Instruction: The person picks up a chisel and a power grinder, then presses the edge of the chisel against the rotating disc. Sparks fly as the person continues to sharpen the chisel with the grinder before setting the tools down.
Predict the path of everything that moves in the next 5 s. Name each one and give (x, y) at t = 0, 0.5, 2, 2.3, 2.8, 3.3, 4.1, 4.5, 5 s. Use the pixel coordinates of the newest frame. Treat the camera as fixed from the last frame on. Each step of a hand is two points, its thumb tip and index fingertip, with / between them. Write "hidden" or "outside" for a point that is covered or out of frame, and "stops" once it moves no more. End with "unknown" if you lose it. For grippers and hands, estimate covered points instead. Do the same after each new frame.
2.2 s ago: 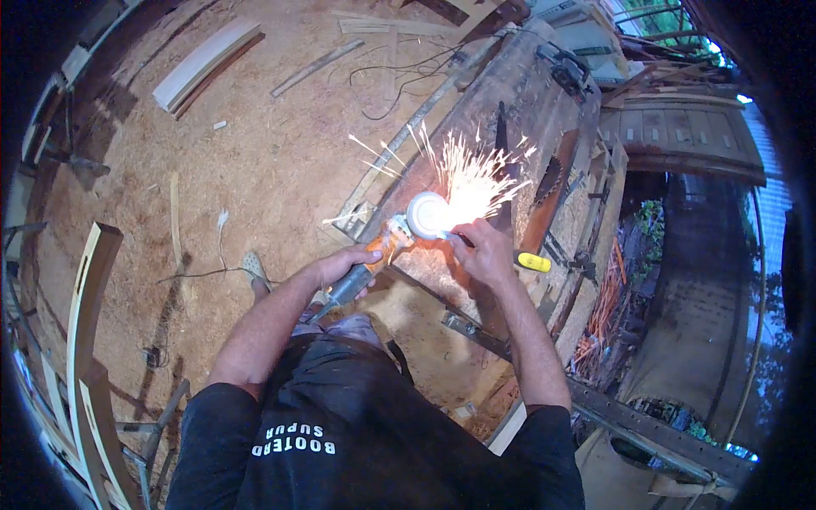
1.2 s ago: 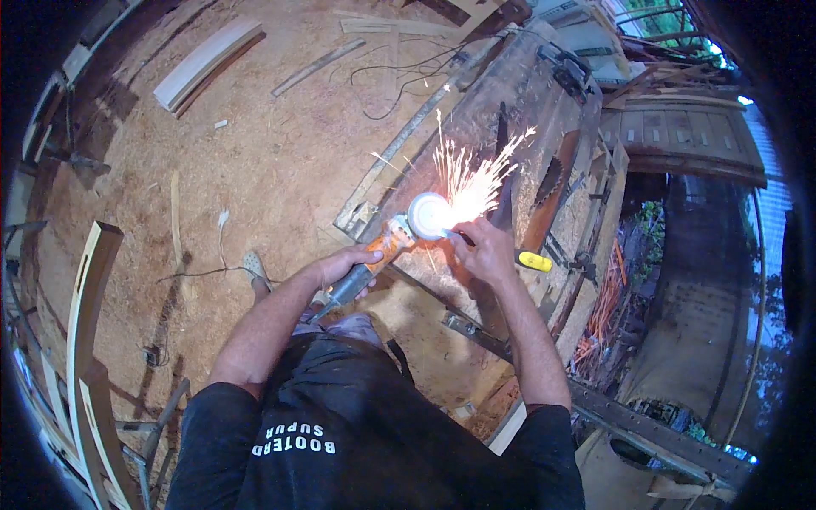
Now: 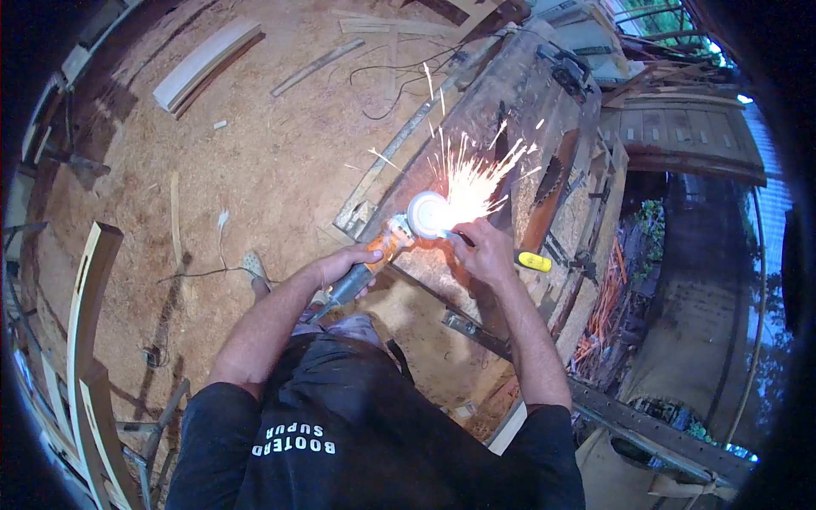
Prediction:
chisel with yellow and black handle: (518, 258) (488, 242) (469, 260) (519, 270) (512, 250) stops
right hand: (455, 240)/(457, 231) (470, 238)/(470, 225) (468, 259)/(465, 250) (463, 247)/(468, 236) (453, 240)/(455, 231) stops

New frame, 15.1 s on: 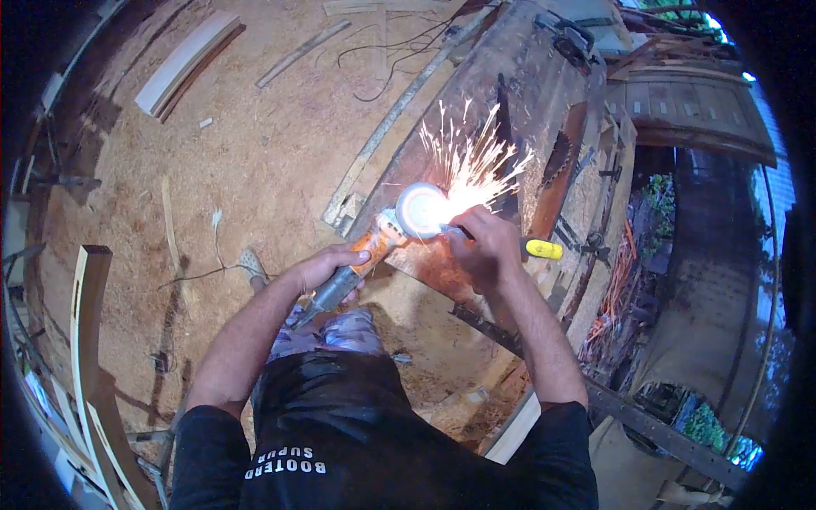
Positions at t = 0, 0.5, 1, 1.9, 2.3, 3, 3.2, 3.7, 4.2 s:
orange and grey angle grinder: (366, 251) (370, 251) (376, 250) (354, 183) (368, 189) (408, 219) (418, 206) (418, 201) (420, 209)
chisel with yellow and black handle: (524, 245) (497, 302) (517, 352) (439, 367) (399, 348) (457, 362) (464, 361) (475, 362) (492, 376)
left hand: (367, 252)/(366, 264) (366, 253)/(364, 268) (368, 253)/(366, 277) (342, 167)/(382, 196) (348, 181)/(394, 225) (412, 240)/(406, 248) (421, 226)/(412, 227) (426, 221)/(409, 205) (424, 230)/(407, 208)
right hand: (453, 232)/(457, 226) (524, 250)/(507, 250) (562, 299)/(535, 299) (441, 329)/(452, 312) (375, 317)/(401, 302) (474, 339)/(462, 325) (480, 340)/(468, 327) (491, 339)/(477, 327) (514, 346)/(499, 333)

